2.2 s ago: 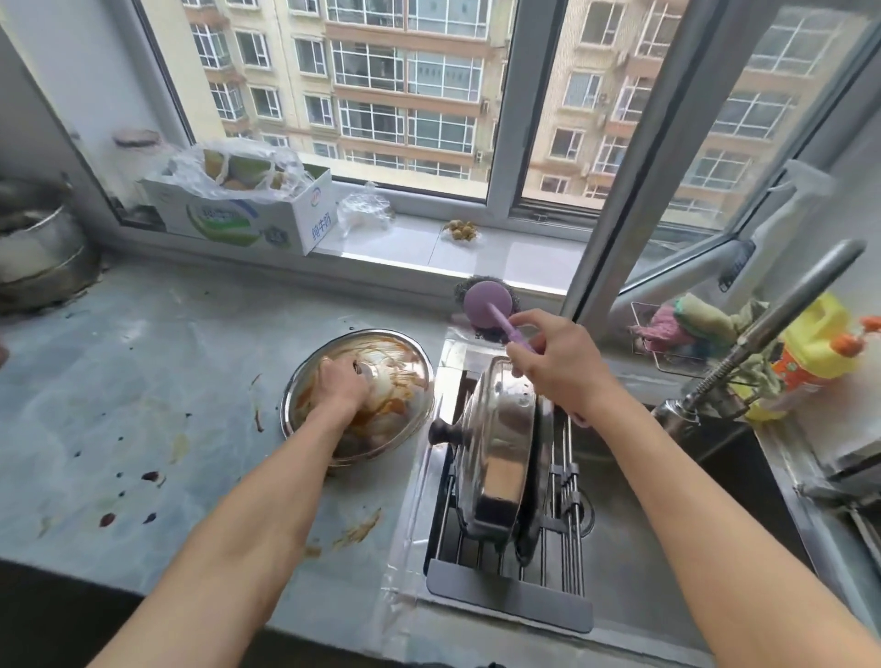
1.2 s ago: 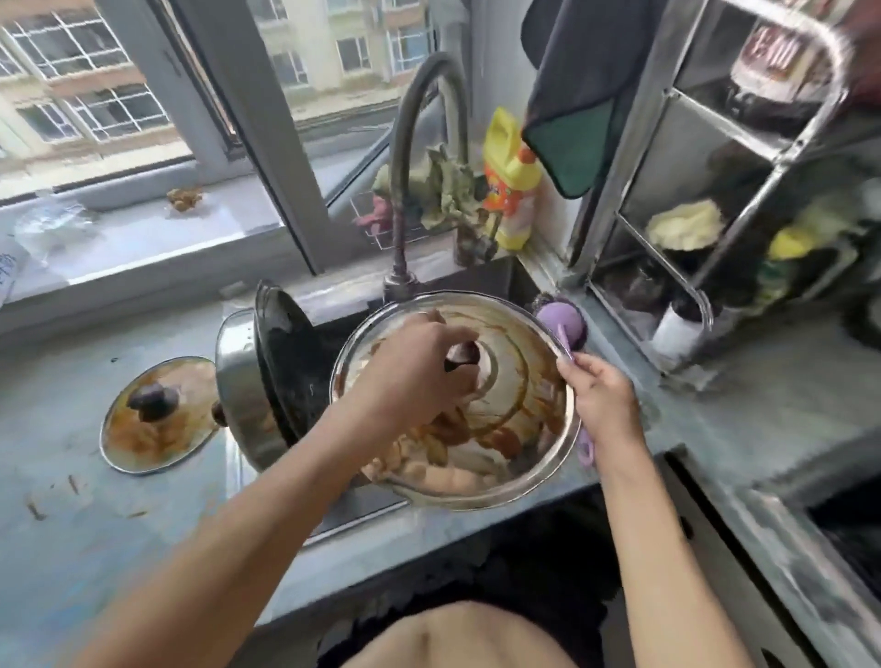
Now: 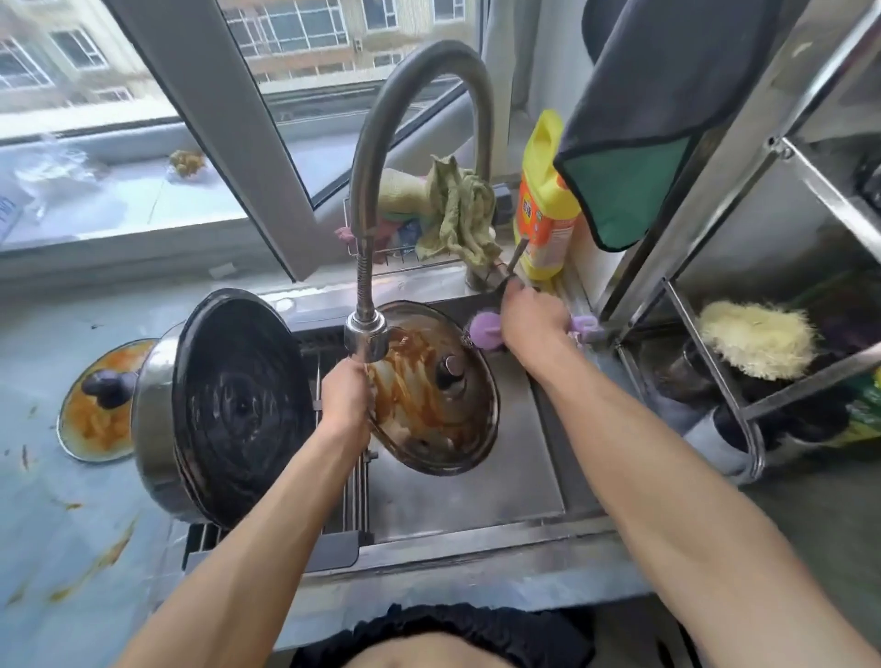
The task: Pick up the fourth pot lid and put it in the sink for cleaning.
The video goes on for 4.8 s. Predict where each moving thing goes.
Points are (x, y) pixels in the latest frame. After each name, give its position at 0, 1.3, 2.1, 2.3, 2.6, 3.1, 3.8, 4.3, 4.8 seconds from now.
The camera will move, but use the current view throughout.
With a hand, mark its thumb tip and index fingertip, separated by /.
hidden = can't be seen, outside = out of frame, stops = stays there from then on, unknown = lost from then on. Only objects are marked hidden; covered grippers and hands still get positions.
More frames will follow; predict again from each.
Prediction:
stainless steel pot lid: (429, 388) (476, 415) (463, 453) (463, 448) (459, 445) (454, 443) (430, 447) (418, 433) (422, 431)
purple-handled steel wool scrubber: (493, 329) (486, 312) (410, 377) (425, 364) (412, 362) (427, 355) (421, 371) (440, 366) (430, 364)
left hand: (370, 368)/(386, 364) (402, 394)/(416, 397) (385, 415)/(395, 424) (390, 410)/(400, 424) (404, 399)/(410, 396) (385, 383)/(395, 413) (343, 390)/(371, 406) (335, 383)/(360, 399) (339, 375)/(362, 395)
right hand: (515, 315)/(524, 289) (502, 293)/(519, 262) (444, 369)/(435, 374) (454, 360)/(444, 358) (449, 356)/(433, 358) (463, 355)/(448, 351) (462, 374)/(457, 384) (478, 374)/(471, 384) (464, 378)/(459, 381)

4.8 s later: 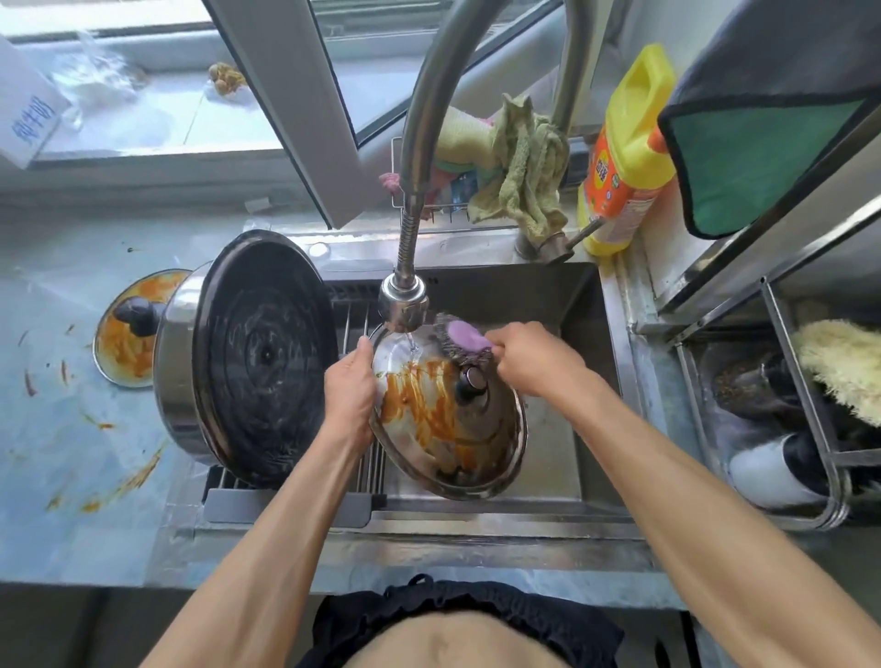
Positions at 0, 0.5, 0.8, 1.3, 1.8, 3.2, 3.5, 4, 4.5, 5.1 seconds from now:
stainless steel pot lid: (449, 408) (470, 384) (484, 364) (498, 365) (453, 376) (438, 377) (438, 373) (432, 373) (435, 382) (430, 373)
purple-handled steel wool scrubber: (467, 339) (466, 356) (444, 376) (474, 402) (469, 403) (472, 415) (475, 414) (497, 376) (505, 355) (487, 399)
left hand: (368, 338)/(390, 362) (429, 351)/(434, 356) (417, 362)/(432, 361) (431, 376)/(436, 372) (404, 376)/(410, 369) (348, 388)/(369, 401) (345, 378)/(368, 390) (349, 355)/(376, 378) (350, 352)/(376, 375) (357, 356)/(380, 377)
right hand: (501, 359)/(496, 361) (510, 378)/(493, 368) (487, 399)/(464, 377) (522, 434)/(487, 392) (513, 434)/(487, 398) (513, 455)/(483, 413) (520, 452)/(488, 411) (531, 409)/(511, 394) (536, 384)/(517, 377) (525, 432)/(506, 408)

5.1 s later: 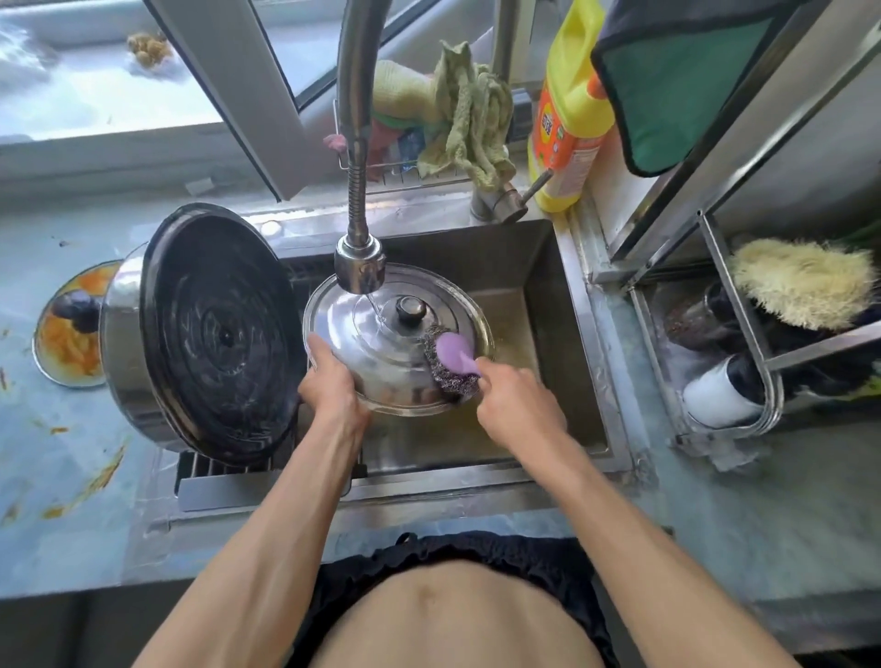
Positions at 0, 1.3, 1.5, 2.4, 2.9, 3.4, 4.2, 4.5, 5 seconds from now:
stainless steel pot lid: (398, 339) (408, 348) (397, 339) (419, 363) (404, 349) (403, 352) (365, 349) (364, 348) (422, 370)
purple-handled steel wool scrubber: (456, 357) (474, 296) (486, 335) (451, 285) (432, 368) (452, 292) (401, 312) (406, 316) (376, 296)
left hand: (322, 327)/(348, 347) (323, 316)/(343, 349) (316, 320)/(344, 337) (340, 322)/(354, 362) (333, 318)/(357, 352) (315, 334)/(341, 357) (287, 333)/(317, 364) (281, 332)/(308, 365) (342, 328)/(356, 373)
right hand: (495, 384)/(475, 364) (504, 316)/(489, 322) (505, 339)/(498, 359) (483, 310)/(471, 306) (467, 394)/(453, 383) (486, 315)/(472, 318) (438, 327)/(425, 323) (447, 335)/(434, 332) (416, 310)/(398, 299)

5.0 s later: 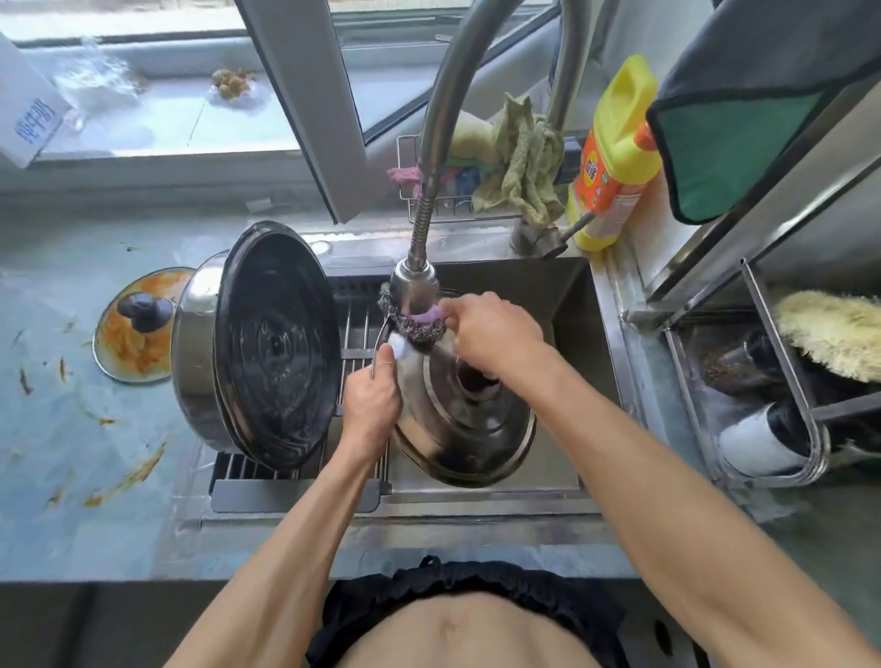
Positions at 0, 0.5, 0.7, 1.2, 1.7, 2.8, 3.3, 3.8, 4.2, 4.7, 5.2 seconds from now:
stainless steel pot lid: (458, 393) (437, 372) (428, 361) (444, 371) (443, 377) (415, 364) (453, 389) (438, 366) (418, 359) (462, 397) (476, 381)
purple-handled steel wool scrubber: (421, 318) (505, 330) (515, 371) (434, 381) (479, 301) (479, 360) (428, 338) (502, 329) (468, 415) (471, 322) (528, 326)
left hand: (384, 346)/(395, 390) (359, 341)/(381, 370) (355, 336)/(379, 358) (364, 300)/(412, 351) (379, 328)/(393, 368) (348, 338)/(365, 363) (398, 332)/(396, 382) (370, 321)/(394, 352) (360, 319)/(377, 362) (398, 345)/(399, 389) (399, 351)/(424, 370)
right hand: (458, 334)/(440, 322) (532, 349)/(523, 366) (545, 389)/(525, 395) (476, 414)/(451, 384) (508, 328)/(495, 324) (508, 380)/(495, 379) (466, 360)/(449, 341) (529, 349)/(514, 353) (500, 437)/(489, 426) (502, 345)/(498, 349) (512, 352)/(531, 367)

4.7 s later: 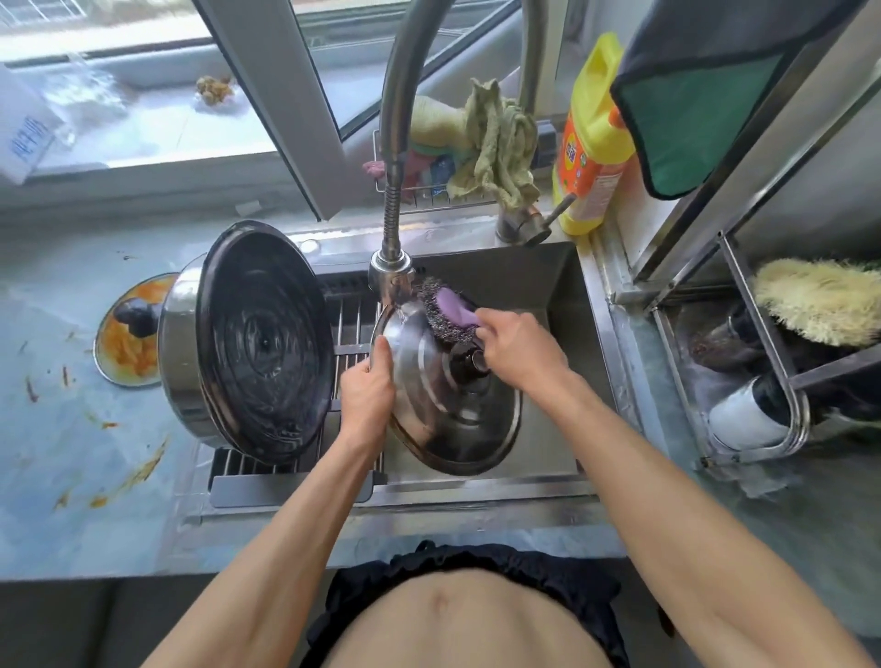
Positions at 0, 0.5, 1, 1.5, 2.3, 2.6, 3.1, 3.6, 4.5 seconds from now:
stainless steel pot lid: (449, 386) (463, 369) (436, 360) (421, 357) (382, 358) (380, 351) (383, 353) (413, 359) (443, 360)
purple-handled steel wool scrubber: (454, 311) (511, 312) (485, 298) (473, 305) (432, 326) (428, 325) (413, 331) (431, 301) (458, 296)
left hand: (383, 337)/(385, 380) (384, 343)/(413, 362) (398, 377)/(414, 400) (361, 333)/(369, 343) (327, 343)/(327, 362) (320, 339)/(324, 363) (328, 336)/(341, 364) (349, 333)/(355, 360) (384, 338)/(385, 361)
right hand: (486, 332)/(482, 337) (496, 339)/(517, 353) (455, 329)/(489, 323) (468, 324)/(472, 346) (454, 341)/(440, 354) (449, 334)/(453, 356) (438, 338)/(440, 342) (458, 306)/(458, 315) (485, 306)/(487, 316)

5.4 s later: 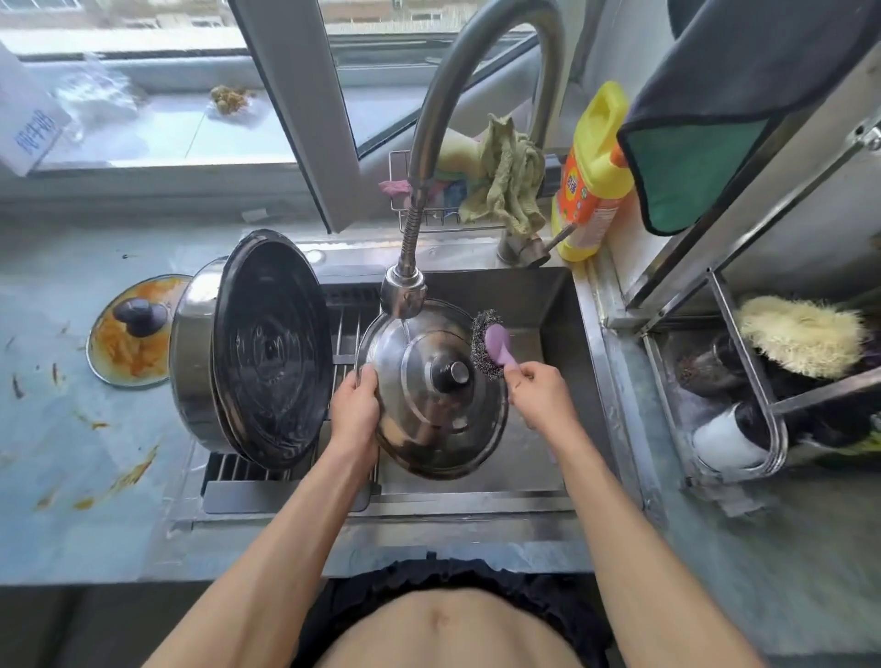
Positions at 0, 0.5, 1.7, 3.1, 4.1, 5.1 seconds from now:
stainless steel pot lid: (434, 388) (524, 377) (519, 382) (454, 425) (469, 424) (454, 397)
purple-handled steel wool scrubber: (497, 346) (608, 319) (599, 328) (436, 365) (446, 361) (426, 359)
left hand: (371, 366)/(387, 373) (496, 381)/(493, 396) (401, 377)/(406, 349) (395, 438)/(410, 423) (411, 421)/(419, 403) (401, 392)/(409, 379)
right hand: (509, 366)/(511, 393) (565, 319)/(574, 354) (574, 366)/(579, 366) (480, 390)/(462, 393) (489, 388)/(463, 378) (481, 385)/(443, 369)

